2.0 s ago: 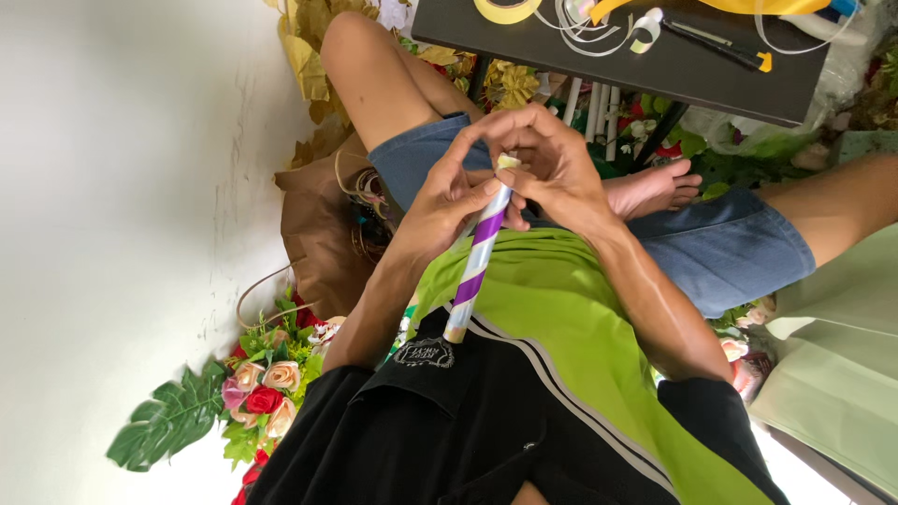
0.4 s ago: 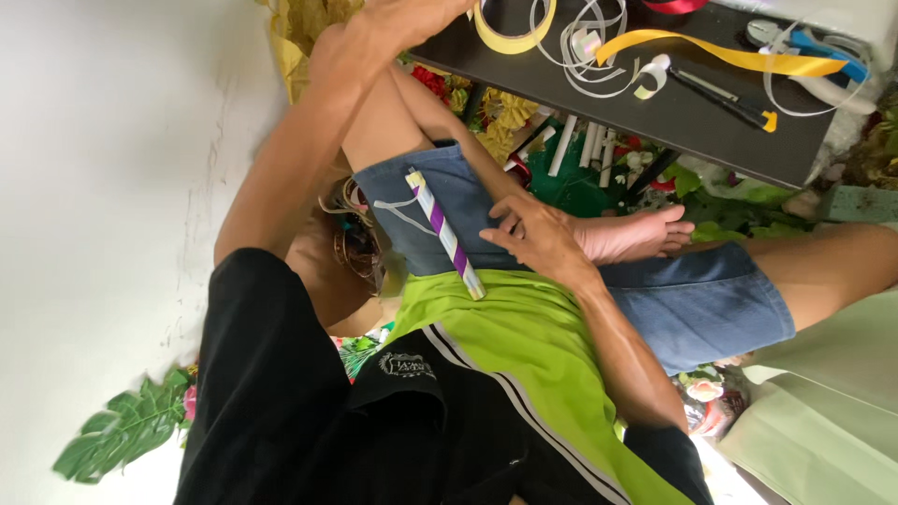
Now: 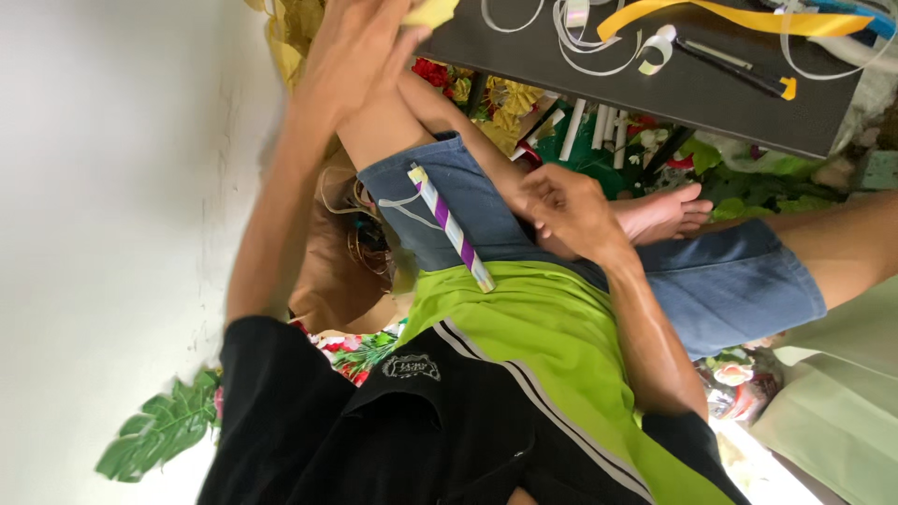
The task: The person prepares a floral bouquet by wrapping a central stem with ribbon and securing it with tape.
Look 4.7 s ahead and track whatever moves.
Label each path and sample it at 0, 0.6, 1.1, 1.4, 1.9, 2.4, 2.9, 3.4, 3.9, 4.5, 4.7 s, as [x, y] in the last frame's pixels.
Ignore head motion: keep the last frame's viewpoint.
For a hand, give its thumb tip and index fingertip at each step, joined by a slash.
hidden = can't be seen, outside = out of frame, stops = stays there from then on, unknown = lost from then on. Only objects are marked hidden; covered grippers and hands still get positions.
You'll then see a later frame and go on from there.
yellow tape roll: [557, 71] [632, 148] [630, 154] [637, 163] [648, 166] [642, 164] stops
black utility knife with yellow end: [738, 70] [738, 70] [738, 70] [738, 70] [738, 70] [738, 70] [738, 70] [738, 70] [714, 54] [711, 122] [704, 126]
right hand: [521, 206]/[521, 195] [672, 130]/[671, 109] [658, 123]/[659, 124] [664, 123]/[667, 129] [685, 109]/[676, 112] [690, 113]/[676, 103] [681, 117]/[661, 113] [683, 130]/[664, 111] [738, 72]/[745, 43] [760, 149]/[724, 115] [728, 130]/[724, 113]

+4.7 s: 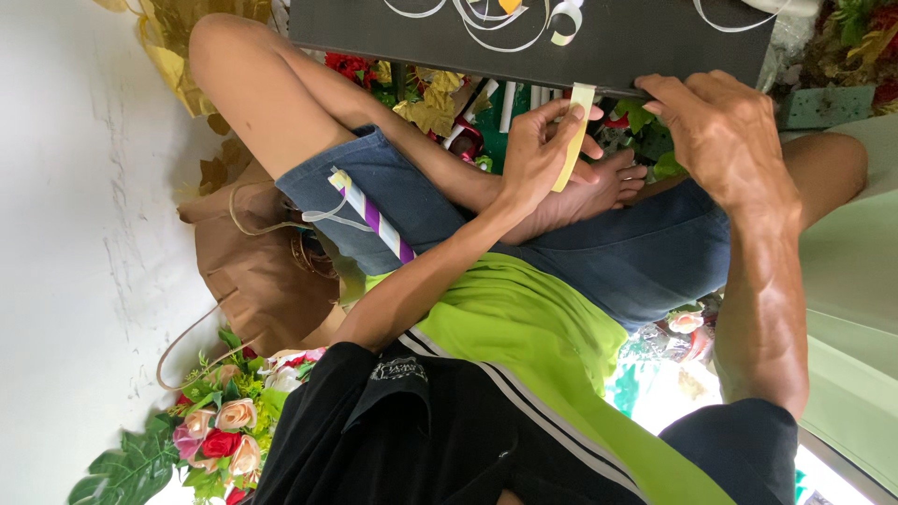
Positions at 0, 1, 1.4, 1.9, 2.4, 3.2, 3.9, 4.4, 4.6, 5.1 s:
yellow tape roll: [571, 143] [556, 141] [549, 136] [548, 136] [547, 139] [548, 140] [544, 143] [526, 133] stops
black utility knife with yellow end: [629, 93] [693, 79] [612, 54] [588, 52] [578, 51] [594, 89] [616, 93] [593, 65] [573, 62] [556, 50]
left hand: [584, 107]/[602, 114] [568, 105]/[588, 116] [562, 94]/[581, 108] [562, 93]/[580, 106] [562, 99]/[577, 109] [561, 102]/[580, 106] [554, 104]/[575, 112] [537, 89]/[558, 100] stops
right hand: [651, 96]/[646, 79] [701, 92]/[697, 87] [598, 67]/[618, 53] [563, 76]/[600, 51] [529, 69]/[609, 49] [610, 89]/[596, 77] [640, 98]/[627, 82] [588, 69]/[593, 62] [564, 70]/[586, 67] [528, 72]/[580, 59]

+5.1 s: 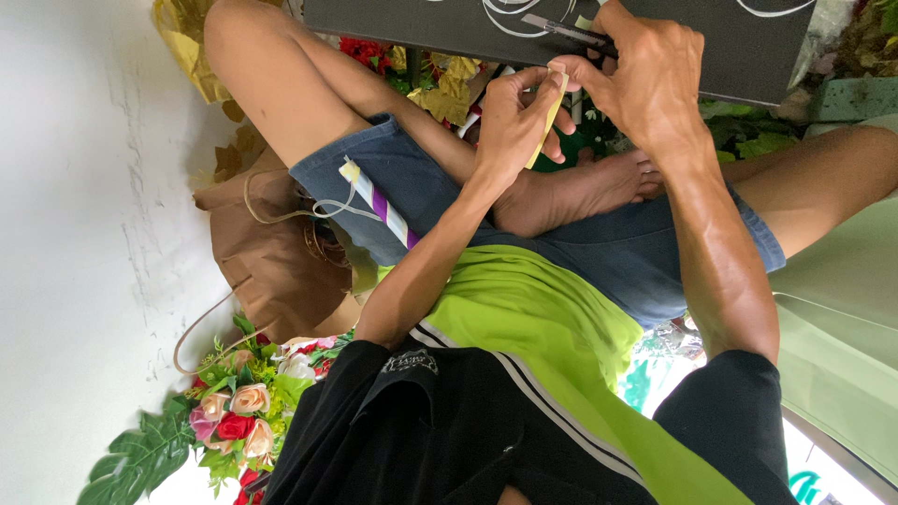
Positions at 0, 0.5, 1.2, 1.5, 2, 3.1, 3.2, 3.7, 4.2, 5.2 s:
yellow tape roll: [547, 122] [546, 123] [545, 125] [549, 125] [550, 121] [526, 112] stops
black utility knife with yellow end: [579, 36] [579, 32] [586, 33] [603, 78] [589, 75] [583, 56] [581, 47] [554, 36] [553, 22] [563, 73]
left hand: [563, 71]/[581, 92] [561, 76]/[580, 91] [559, 87]/[574, 96] [552, 89]/[574, 90] [552, 91]/[575, 90] [528, 81]/[551, 79] [529, 79]/[552, 77] [530, 78]/[552, 84] [535, 75]/[554, 91] [529, 89]/[551, 87]
right hand: [548, 59]/[604, 46] [541, 53]/[612, 49] [568, 48]/[601, 40] [619, 67]/[606, 60] [608, 72]/[591, 63] [588, 55]/[571, 44] [584, 50]/[573, 39] [542, 52]/[562, 32] [523, 53]/[574, 20] [584, 73]/[571, 64]

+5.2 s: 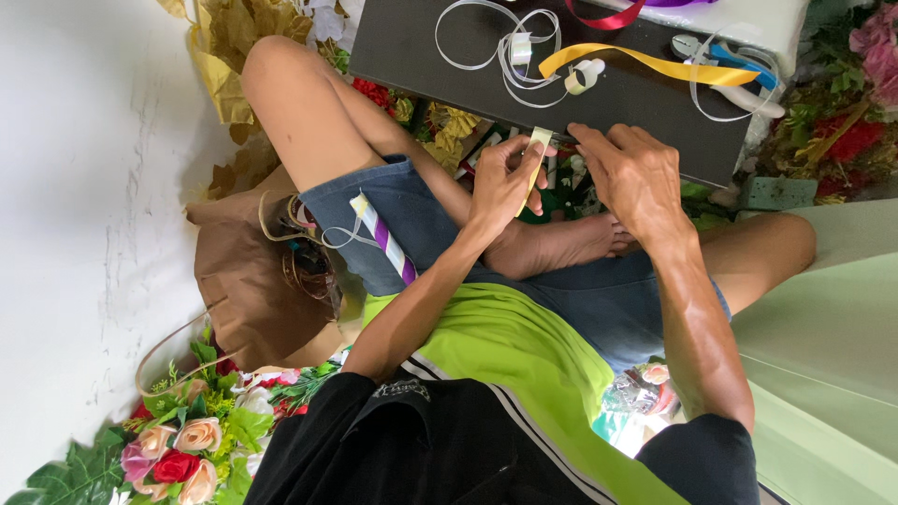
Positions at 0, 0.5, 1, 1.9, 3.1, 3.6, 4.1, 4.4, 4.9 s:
yellow tape roll: [532, 171] [532, 173] [528, 173] [513, 163] stops
black utility knife with yellow end: [567, 140] [561, 139] [581, 140] [549, 113] [559, 115] [545, 133] [544, 133] [540, 132] [571, 134]
left hand: [537, 150]/[554, 150] [538, 149]/[553, 149] [535, 152]/[552, 154] [525, 132]/[540, 145] [520, 141]/[536, 147] stops
right hand: [584, 143]/[574, 134] [586, 141]/[566, 134] [601, 144]/[587, 137] [541, 120]/[549, 112] [561, 117]/[562, 119] [563, 133]/[548, 125] [564, 133]/[550, 127] [565, 135]/[545, 123] [589, 142]/[576, 133]

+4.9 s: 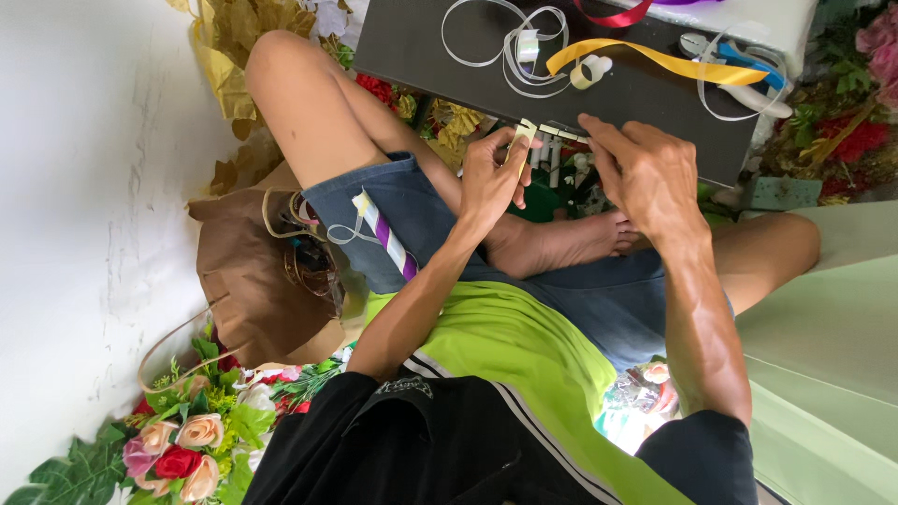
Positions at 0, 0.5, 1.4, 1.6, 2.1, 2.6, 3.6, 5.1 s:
yellow tape roll: [519, 161] [521, 159] [521, 161] [521, 161] [526, 164] [505, 153] stops
black utility knife with yellow end: [577, 132] [566, 113] [551, 99] [552, 93] [551, 93] [563, 91] [548, 97] [532, 78]
left hand: [522, 144]/[541, 144] [530, 135]/[545, 146] [531, 134]/[542, 148] [531, 135]/[544, 147] [534, 142]/[547, 150] [519, 131]/[534, 143] [513, 123]/[529, 135] [511, 127]/[526, 141]
right hand: [595, 140]/[583, 130] [558, 120]/[571, 118] [524, 116]/[571, 106] [523, 115]/[572, 109] [527, 113]/[569, 104] [543, 102]/[587, 122] [530, 106]/[561, 113] [509, 105]/[550, 108]

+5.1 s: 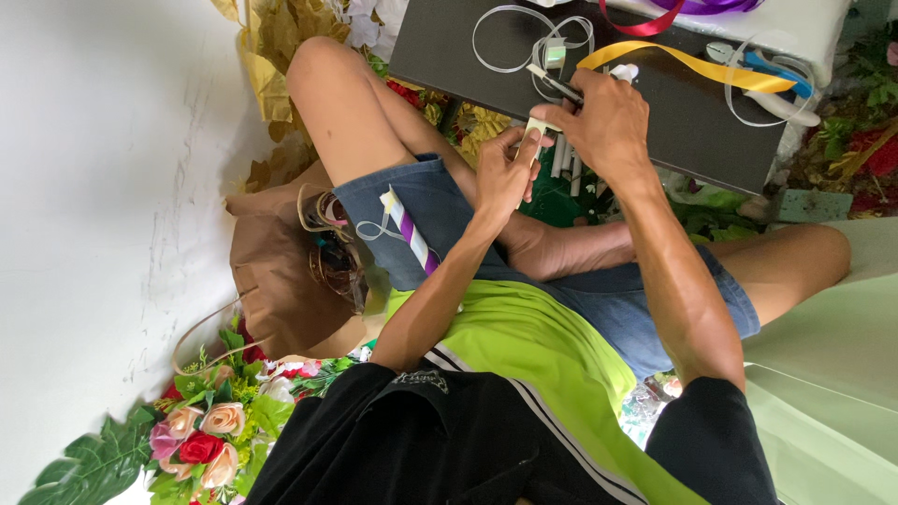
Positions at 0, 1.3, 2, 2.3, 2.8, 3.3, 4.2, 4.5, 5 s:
yellow tape roll: [528, 151] [530, 154] [509, 144] [508, 144] [510, 142] [506, 142] [513, 149] stops
black utility knife with yellow end: [560, 86] [549, 124] [573, 106] [557, 99] [535, 92] [535, 83] [573, 84] [541, 124] [537, 125]
left hand: [538, 132]/[552, 146] [532, 137]/[549, 145] [516, 120]/[533, 136] [518, 121]/[534, 136] [517, 119]/[533, 137] [519, 118]/[521, 147] [513, 130]/[530, 136] [514, 127]/[530, 141] [511, 135]/[530, 134]
right hand: [537, 111]/[576, 115] [580, 135]/[557, 116] [566, 115]/[571, 100] [553, 108]/[558, 98] [524, 109]/[551, 93] [510, 104]/[556, 82] [563, 89]/[562, 77] [560, 123]/[544, 109] [554, 127]/[542, 116]

